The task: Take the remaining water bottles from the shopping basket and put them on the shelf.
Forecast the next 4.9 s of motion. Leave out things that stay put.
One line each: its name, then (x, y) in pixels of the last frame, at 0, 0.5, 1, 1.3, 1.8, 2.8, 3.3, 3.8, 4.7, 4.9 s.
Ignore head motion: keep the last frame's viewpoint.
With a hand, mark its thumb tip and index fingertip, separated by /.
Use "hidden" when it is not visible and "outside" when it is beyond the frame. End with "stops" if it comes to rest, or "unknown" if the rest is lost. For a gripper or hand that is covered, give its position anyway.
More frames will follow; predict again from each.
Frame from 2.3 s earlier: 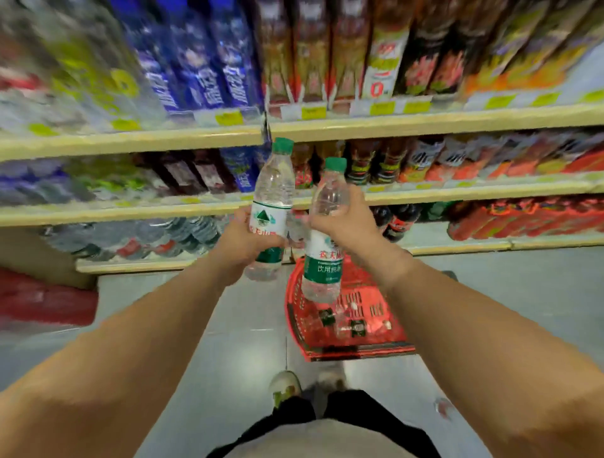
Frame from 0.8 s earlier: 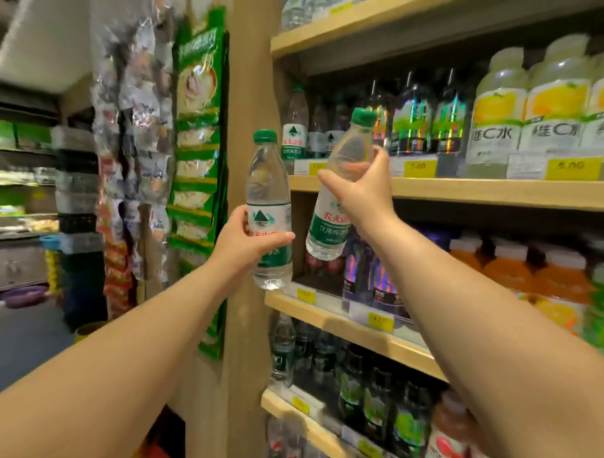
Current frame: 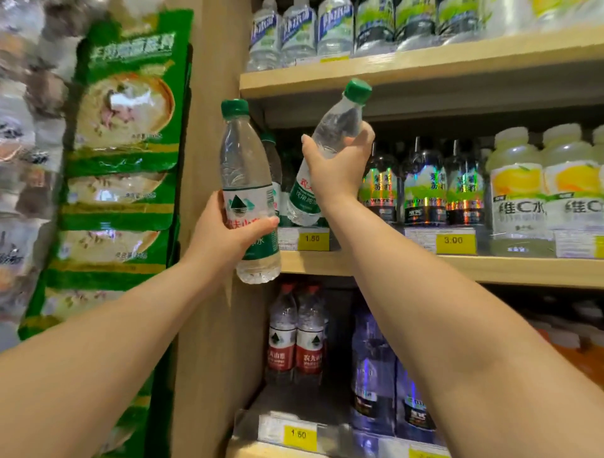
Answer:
green-capped water bottle: (326, 156) (305, 185) (296, 186) (301, 181) (301, 181) (301, 181) (301, 181) hidden hidden hidden
green-capped water bottle: (248, 194) (251, 201) (251, 200) (263, 169) (337, 149) (346, 187) (348, 197) hidden hidden hidden
left hand: (278, 221)/(250, 193) (279, 227)/(257, 196) (278, 225)/(258, 196) (292, 198)/(267, 173) (362, 177)/(318, 143) (359, 202)/(322, 167) (390, 364)/(374, 333) unknown
right hand: (306, 137)/(347, 125) (282, 189)/(327, 160) (284, 220)/(314, 167) (329, 185)/(336, 166) (384, 205)/(384, 194) (380, 207)/(377, 200) (429, 338)/(417, 316) unknown

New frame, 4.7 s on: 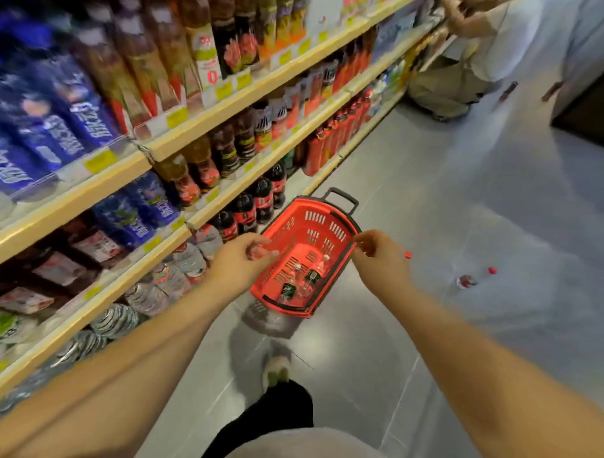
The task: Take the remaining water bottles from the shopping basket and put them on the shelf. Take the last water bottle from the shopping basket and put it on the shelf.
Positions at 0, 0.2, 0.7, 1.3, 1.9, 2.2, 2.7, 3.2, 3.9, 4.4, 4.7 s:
white-capped water bottle with green label: (290, 288) (290, 288) (290, 288) (287, 296) (288, 277) (309, 244) (319, 236) (319, 233) (299, 176) (149, 284) outside
white-capped water bottle with green label: (314, 275) (314, 275) (314, 275) (314, 275) (314, 275) (314, 275) (313, 276) (302, 263) (257, 190) (80, 412) hidden
left hand: (278, 253)/(274, 245) (285, 219)/(281, 212) (277, 236)/(273, 234) (272, 266)/(270, 264) (274, 266)/(272, 264) (291, 267)/(290, 266) (317, 281)/(311, 277) (303, 270)/(304, 266) (268, 209)/(265, 210) (128, 366)/(115, 370) outside
right hand: (354, 244)/(352, 237) (353, 210)/(352, 204) (309, 232)/(311, 230) (278, 281)/(301, 274) (277, 272)/(292, 255) (301, 246)/(309, 235) (316, 243)/(322, 228) (313, 239)/(317, 224) (287, 181)/(289, 160) (127, 306)/(107, 260) outside

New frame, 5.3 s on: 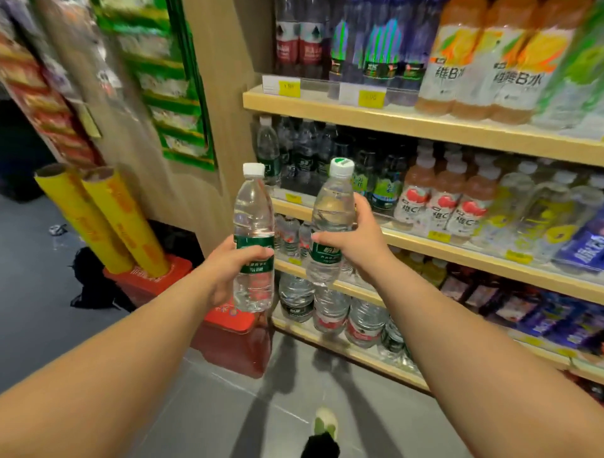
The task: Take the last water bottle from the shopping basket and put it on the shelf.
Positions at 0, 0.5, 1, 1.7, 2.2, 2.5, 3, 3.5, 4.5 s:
white-capped water bottle with green label: (330, 225) (298, 156) (294, 153) (291, 153) (287, 150) (287, 150) (287, 150) (287, 150) hidden
white-capped water bottle with green label: (254, 239) (249, 170) (252, 174) (255, 172) (298, 151) (305, 157) (315, 157) (311, 154) hidden
left hand: (280, 254)/(268, 238) (272, 195)/(259, 182) (266, 205)/(265, 188) (268, 203)/(269, 188) (314, 169)/(301, 155) (318, 176)/(302, 162) (320, 175)/(304, 167) (320, 191)/(315, 178) outside
right hand: (309, 236)/(337, 195) (284, 162)/(311, 140) (281, 159)/(301, 160) (284, 179)/(306, 169) (329, 197)/(339, 195) (331, 198)/(341, 193) (331, 199)/(336, 196) (339, 198)/(346, 195) outside

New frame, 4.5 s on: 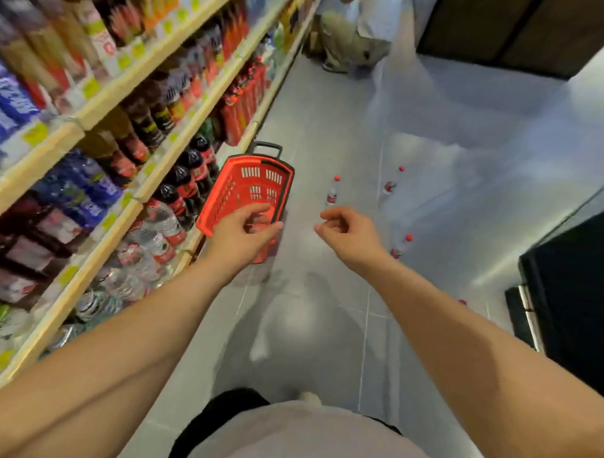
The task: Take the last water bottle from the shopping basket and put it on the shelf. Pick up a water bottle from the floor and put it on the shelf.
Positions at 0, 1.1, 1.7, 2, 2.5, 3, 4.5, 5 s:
red-capped water bottle: (333, 192) (333, 192) (333, 190) (334, 191) (381, 203) (387, 222) (321, 85) (269, 144)
red-capped water bottle: (401, 247) (401, 247) (401, 247) (401, 247) (401, 247) (400, 250) (356, 93) (290, 106)
left hand: (278, 225)/(270, 207) (353, 126)/(346, 121) (343, 188)/(335, 181) (343, 191)/(336, 183) (388, 200)/(387, 194) (395, 221)/(398, 215) (341, 55)/(336, 60) (278, 96)/(265, 94)
right hand: (317, 227)/(319, 219) (385, 123)/(385, 123) (365, 173)/(366, 172) (364, 180)/(365, 180) (406, 201)/(409, 200) (393, 237)/(411, 243) (357, 65)/(357, 66) (287, 86)/(278, 82)

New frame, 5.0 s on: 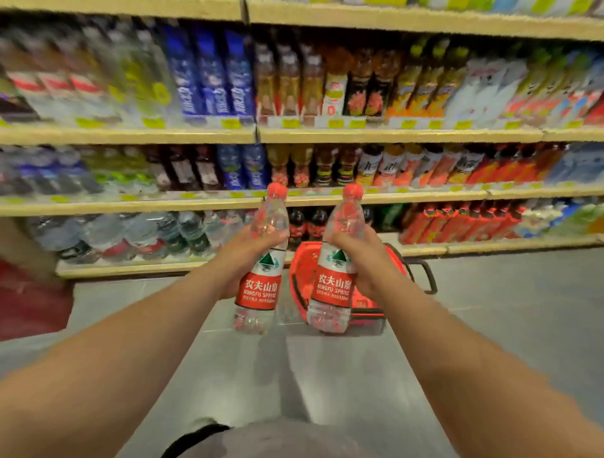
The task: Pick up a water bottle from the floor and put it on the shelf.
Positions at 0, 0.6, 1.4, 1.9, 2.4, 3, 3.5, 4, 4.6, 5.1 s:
red-capped water bottle: (263, 260) outside outside outside outside outside outside outside outside outside
red-capped water bottle: (338, 260) outside outside outside outside outside outside outside outside outside
left hand: (289, 237)/(285, 224) outside outside outside outside outside outside outside outside outside
right hand: (324, 241)/(333, 229) outside outside outside outside outside outside outside outside outside

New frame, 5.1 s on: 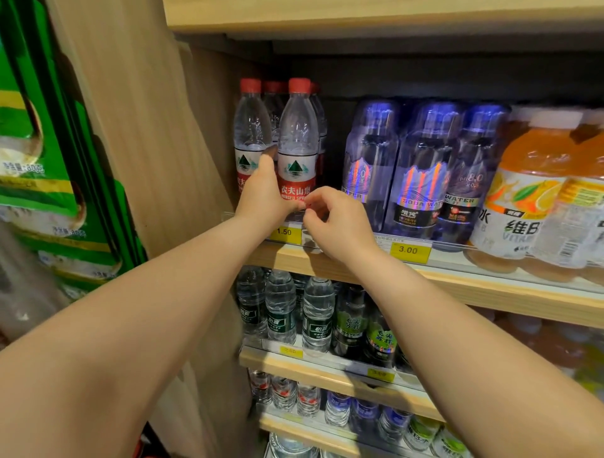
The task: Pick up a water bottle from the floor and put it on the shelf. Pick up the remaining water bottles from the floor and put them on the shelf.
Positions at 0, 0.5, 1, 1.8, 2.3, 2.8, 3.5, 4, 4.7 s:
red-capped water bottle: (298, 151) (298, 147) (284, 160) hidden hidden hidden hidden hidden hidden
left hand: (310, 201)/(278, 160) (296, 195)/(273, 169) (285, 267)/(274, 242) unknown
right hand: (309, 209)/(302, 203) (310, 211)/(302, 200) (316, 265)/(316, 243) unknown

